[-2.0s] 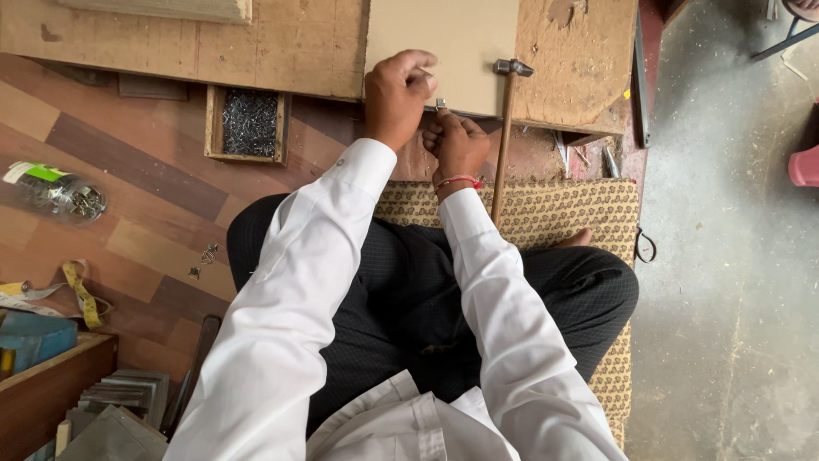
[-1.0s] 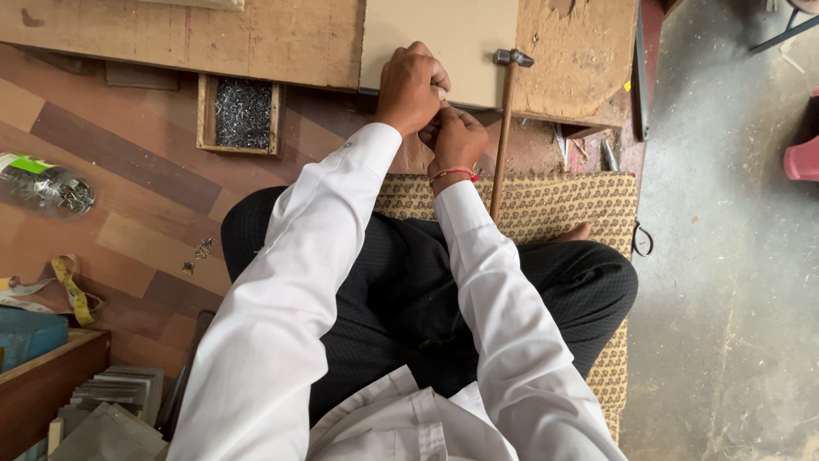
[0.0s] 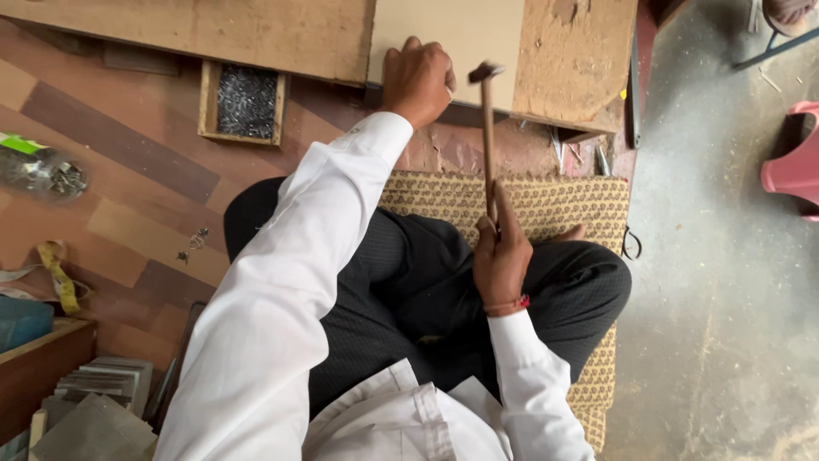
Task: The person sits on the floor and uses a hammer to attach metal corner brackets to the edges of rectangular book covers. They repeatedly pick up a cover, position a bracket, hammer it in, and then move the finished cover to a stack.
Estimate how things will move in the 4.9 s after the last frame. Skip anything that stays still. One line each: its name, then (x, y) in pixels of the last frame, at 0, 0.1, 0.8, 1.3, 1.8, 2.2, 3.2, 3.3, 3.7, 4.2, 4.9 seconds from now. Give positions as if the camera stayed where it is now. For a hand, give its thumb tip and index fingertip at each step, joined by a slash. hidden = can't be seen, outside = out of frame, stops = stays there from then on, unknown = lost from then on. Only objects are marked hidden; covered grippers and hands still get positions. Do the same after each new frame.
wooden-handled hammer: (489, 141) (477, 146) (506, 134) (469, 142) (490, 132) (527, 139) (501, 149) (500, 148) stops
left hand: (440, 82)/(445, 90) (440, 81)/(446, 88) (437, 82)/(443, 91) (433, 74)/(441, 69) (431, 68)/(440, 65) (348, 55)/(349, 47) (232, 86)/(239, 84) (228, 84)/(236, 80) (237, 88)/(243, 79) (248, 98)/(250, 92) (271, 56)/(257, 64)
right hand: (489, 218)/(503, 187) (485, 221)/(495, 190) (481, 222)/(497, 195) (470, 219)/(483, 184) (472, 216)/(482, 188) (499, 200)/(518, 173) (485, 189)/(499, 165) (484, 189)/(498, 164) (480, 189)/(495, 163) (475, 193)/(493, 170) (475, 190)/(490, 169)

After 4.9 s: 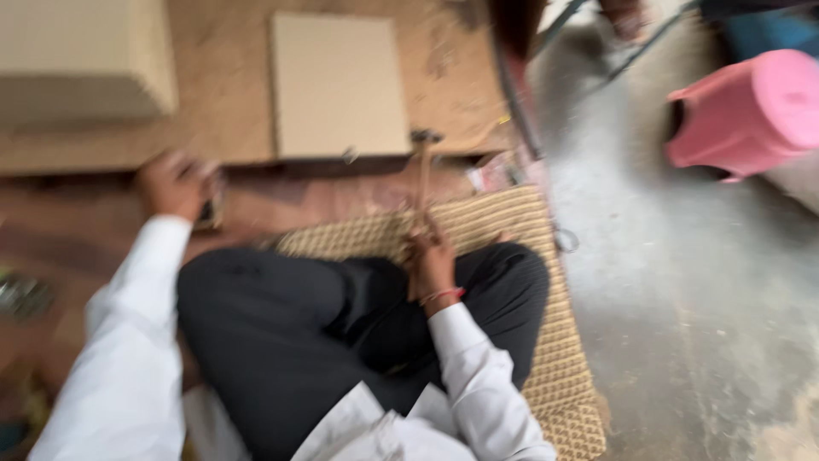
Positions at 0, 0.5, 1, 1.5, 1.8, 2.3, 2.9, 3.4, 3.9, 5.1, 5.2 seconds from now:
wooden-handled hammer: (424, 190) (426, 195) (424, 203) (423, 203) (422, 193) (389, 200) (391, 195) (397, 192) (428, 170) (395, 196) (393, 197)
beige rectangular cover board: (339, 87) (339, 87) (339, 87) (339, 87) (339, 87) (339, 87) (339, 87) (339, 87) (339, 87) (319, 128) (319, 126)
left hand: (213, 163)/(201, 172) (337, 144)/(339, 147) (345, 152)/(346, 159) (348, 159)/(349, 160) (353, 157)/(354, 161) (354, 156)/(358, 161) (359, 156)/(357, 160) (356, 154)/(359, 157) (350, 156)/(360, 151) (351, 147)/(354, 163) (351, 148)/(354, 163)
right hand: (415, 231)/(425, 210) (416, 238)/(426, 212) (414, 246)/(421, 224) (419, 244)/(411, 236) (416, 251)/(422, 231) (410, 263)/(410, 232) (413, 258)/(413, 228) (418, 256)/(421, 227) (427, 243)/(439, 215) (416, 262)/(415, 234) (415, 262)/(412, 234)

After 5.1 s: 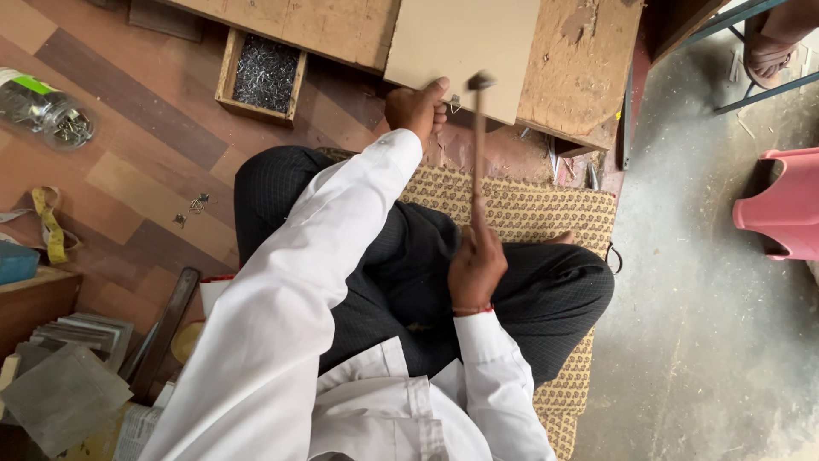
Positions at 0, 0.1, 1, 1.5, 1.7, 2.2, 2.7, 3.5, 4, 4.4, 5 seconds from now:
wooden-handled hammer: (479, 151) (475, 151) (493, 152) (505, 166) (510, 155) (484, 146) (471, 142) (471, 146) (533, 144) (529, 148) (534, 159)
beige rectangular cover board: (463, 45) (464, 43) (466, 36) outside (467, 7) (464, 23) (468, 28) (468, 29) (464, 11) (511, 25) (566, 9)
left hand: (445, 80)/(440, 99) (445, 81)/(441, 99) (441, 81)/(437, 96) (441, 45)/(440, 39) (456, 94)/(455, 86) (421, 70)/(375, 27) (428, 74)/(390, 39) (426, 74)/(389, 39) (416, 55)/(384, 26) (422, 23)/(421, 6) (366, 1)/(402, 23)
right hand: (472, 227)/(485, 199) (470, 227)/(481, 198) (475, 222)/(494, 195) (481, 206)/(498, 187) (483, 206)/(493, 189) (470, 218)/(487, 189) (475, 215)/(483, 184) (476, 216)/(487, 186) (513, 183)/(521, 167) (542, 167)/(527, 153) (589, 105)/(592, 79)

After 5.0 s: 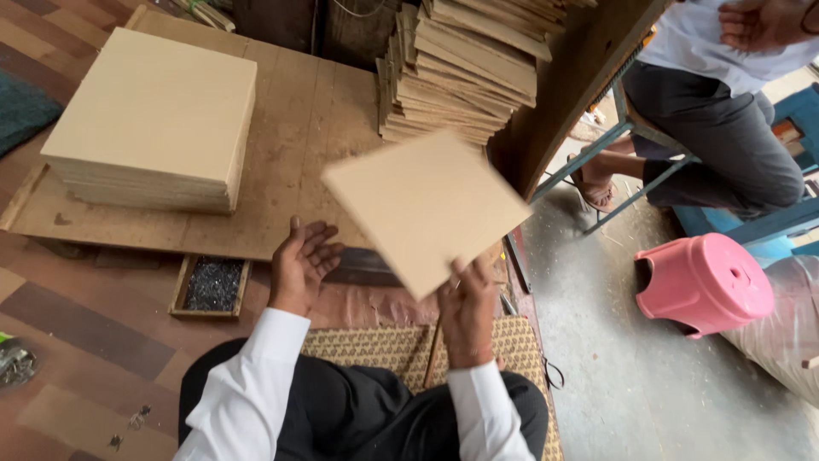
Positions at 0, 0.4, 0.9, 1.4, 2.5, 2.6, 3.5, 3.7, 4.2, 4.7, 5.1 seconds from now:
wooden-handled hammer: (433, 348) (433, 348) (433, 348) (450, 263) stops
beige rectangular cover board: (426, 209) outside outside hidden hidden hidden hidden hidden hidden hidden hidden
beige rectangular cover board: (154, 105) (154, 105) (154, 105) (154, 105) (331, 155) (356, 191) (365, 211) (376, 210) (368, 214) (369, 215) (361, 209)
left hand: (294, 222)/(324, 228) (319, 232)/(333, 242) (278, 209)/(253, 209) (208, 161)/(166, 160) (264, 245)/(260, 217) (274, 250)/(271, 222) (333, 258)/(326, 245) (337, 269)/(326, 246) (322, 271)/(322, 252) (322, 263)/(323, 249) (330, 264)/(315, 240)
right hand: (461, 262)/(459, 244) outside (428, 329)/(454, 298) (437, 297)/(463, 276) (477, 272)/(464, 259) (488, 271)/(466, 253) (379, 270)/(378, 256) (410, 272)/(415, 260) (398, 274)/(406, 259) (398, 267)/(406, 255) (409, 269)/(422, 253)

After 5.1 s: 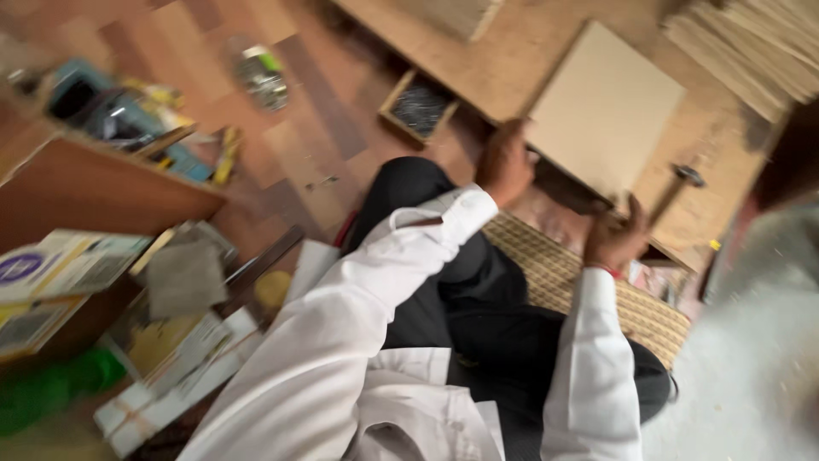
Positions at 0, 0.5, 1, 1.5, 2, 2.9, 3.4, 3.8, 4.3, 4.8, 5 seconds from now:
beige rectangular cover board: (604, 109) (610, 129) stops
small metal hanger bracket: (329, 179) (329, 179) (346, 165) (529, 205) (538, 245) (561, 237) (565, 221) (568, 209) (569, 181) stops
left hand: (534, 151)/(537, 119) (309, 166)/(312, 155) (350, 159)/(347, 158) (518, 192)/(517, 182) (536, 228)/(527, 216) (487, 130)/(481, 131) (418, 127)/(425, 123) (427, 118)/(422, 116) (431, 101)/(432, 98) (563, 162)/(566, 163) (570, 172)/(571, 172)
right hand: (597, 202)/(624, 194) (533, 226)/(542, 216) (529, 230)/(539, 221) (540, 234)/(546, 215) (536, 248)/(531, 246) (561, 245)/(554, 243) (548, 252)/(544, 253) (563, 215)/(557, 213) (567, 186)/(560, 184) stops

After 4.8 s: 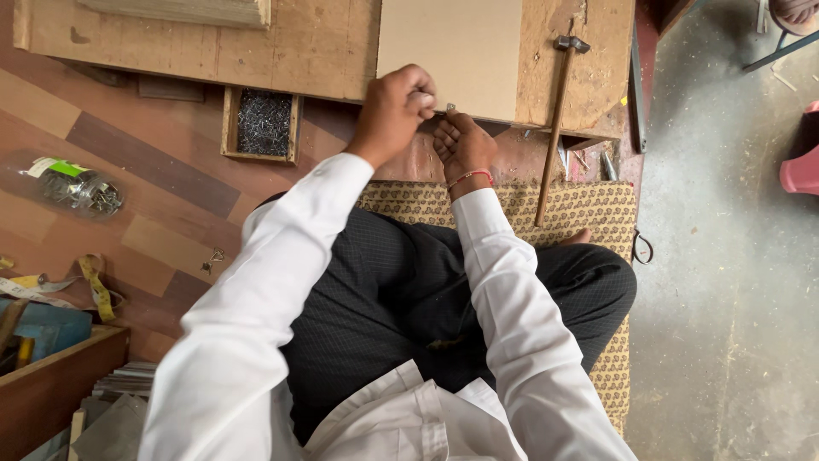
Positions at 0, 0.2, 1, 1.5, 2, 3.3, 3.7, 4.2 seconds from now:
wooden-handled hammer: (557, 120) (557, 120) (557, 120) (557, 120) (557, 120) (491, 142) (499, 133) (475, 159)
left hand: (427, 94)/(430, 94) (443, 96)/(443, 97) (439, 101)/(445, 105) (440, 102)/(445, 105) (443, 102)/(444, 109) (446, 97)/(446, 103) stops
right hand: (454, 107)/(446, 110) (455, 109)/(445, 111) (457, 114)/(447, 115) (457, 112)/(447, 114) (457, 114)/(449, 116) (489, 227)/(503, 196) (492, 222)/(511, 193) (485, 231)/(491, 199)

